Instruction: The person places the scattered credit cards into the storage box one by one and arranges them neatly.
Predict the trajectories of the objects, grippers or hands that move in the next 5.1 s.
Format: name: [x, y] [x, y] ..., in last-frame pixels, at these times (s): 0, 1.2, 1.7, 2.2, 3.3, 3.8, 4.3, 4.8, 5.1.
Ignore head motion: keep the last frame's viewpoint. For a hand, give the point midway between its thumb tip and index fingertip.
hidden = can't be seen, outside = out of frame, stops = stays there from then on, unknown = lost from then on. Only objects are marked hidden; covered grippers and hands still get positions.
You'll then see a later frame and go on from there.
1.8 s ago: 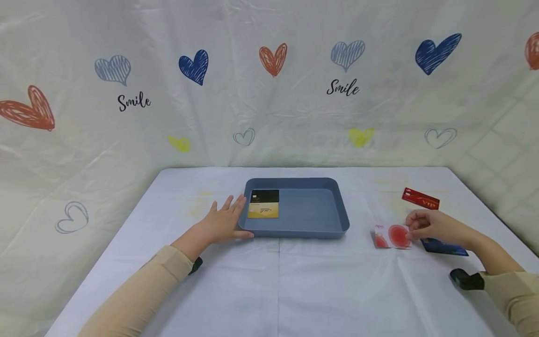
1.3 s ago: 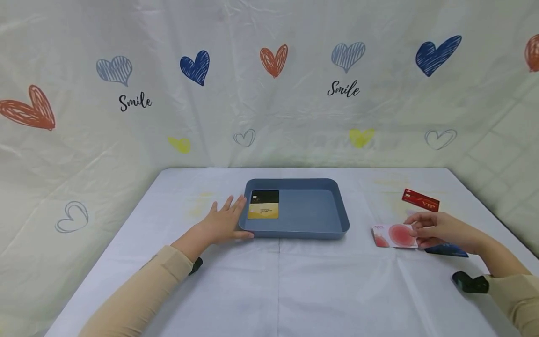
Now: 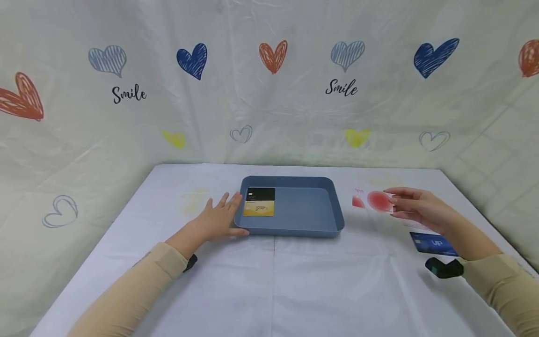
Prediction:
white card with red circles: [373, 200] [329, 202] [306, 208] [289, 208] [268, 211] [263, 213] [260, 217] [260, 220] [259, 221]
right hand: [397, 198] [348, 197] [325, 203] [310, 203] [287, 205] [281, 206] [278, 209] [277, 216] [277, 221]

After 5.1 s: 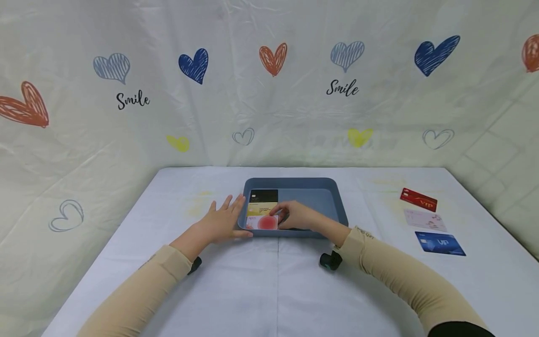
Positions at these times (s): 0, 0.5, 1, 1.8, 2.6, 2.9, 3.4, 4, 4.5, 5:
right hand: [280, 223] [280, 224] [279, 224] [279, 225] [281, 223] [289, 214] [319, 201] [355, 188] [381, 183] [407, 181]

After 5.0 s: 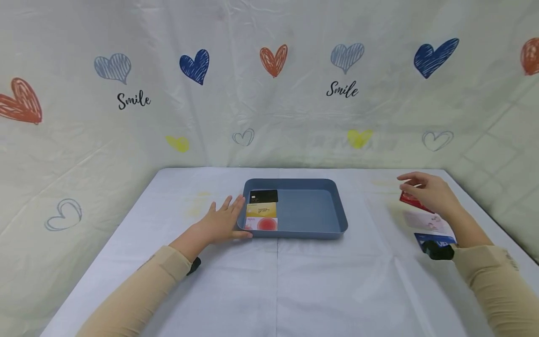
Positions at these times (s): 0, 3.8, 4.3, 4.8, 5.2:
red VIP card: [412, 200] hidden hidden [396, 174] [379, 178]

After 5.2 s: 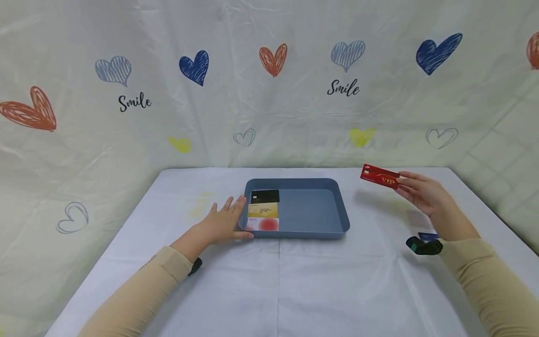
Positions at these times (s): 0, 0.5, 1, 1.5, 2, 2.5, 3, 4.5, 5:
red VIP card: [381, 177] [359, 181] [341, 186] [324, 190] [309, 191] [298, 192] stops
right hand: [406, 174] [382, 175] [362, 181] [346, 185] [331, 187] [320, 186] [317, 185] [313, 191] [312, 194]

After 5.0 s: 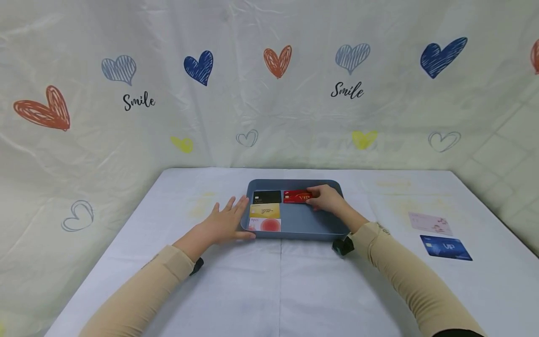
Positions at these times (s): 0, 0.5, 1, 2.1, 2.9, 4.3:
right hand: [314, 195] [314, 197] [313, 199] [316, 197] [329, 194] [409, 203]

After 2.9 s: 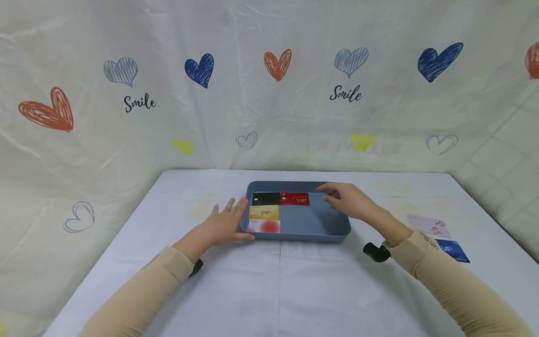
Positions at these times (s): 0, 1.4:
right hand: [328, 196] [407, 205]

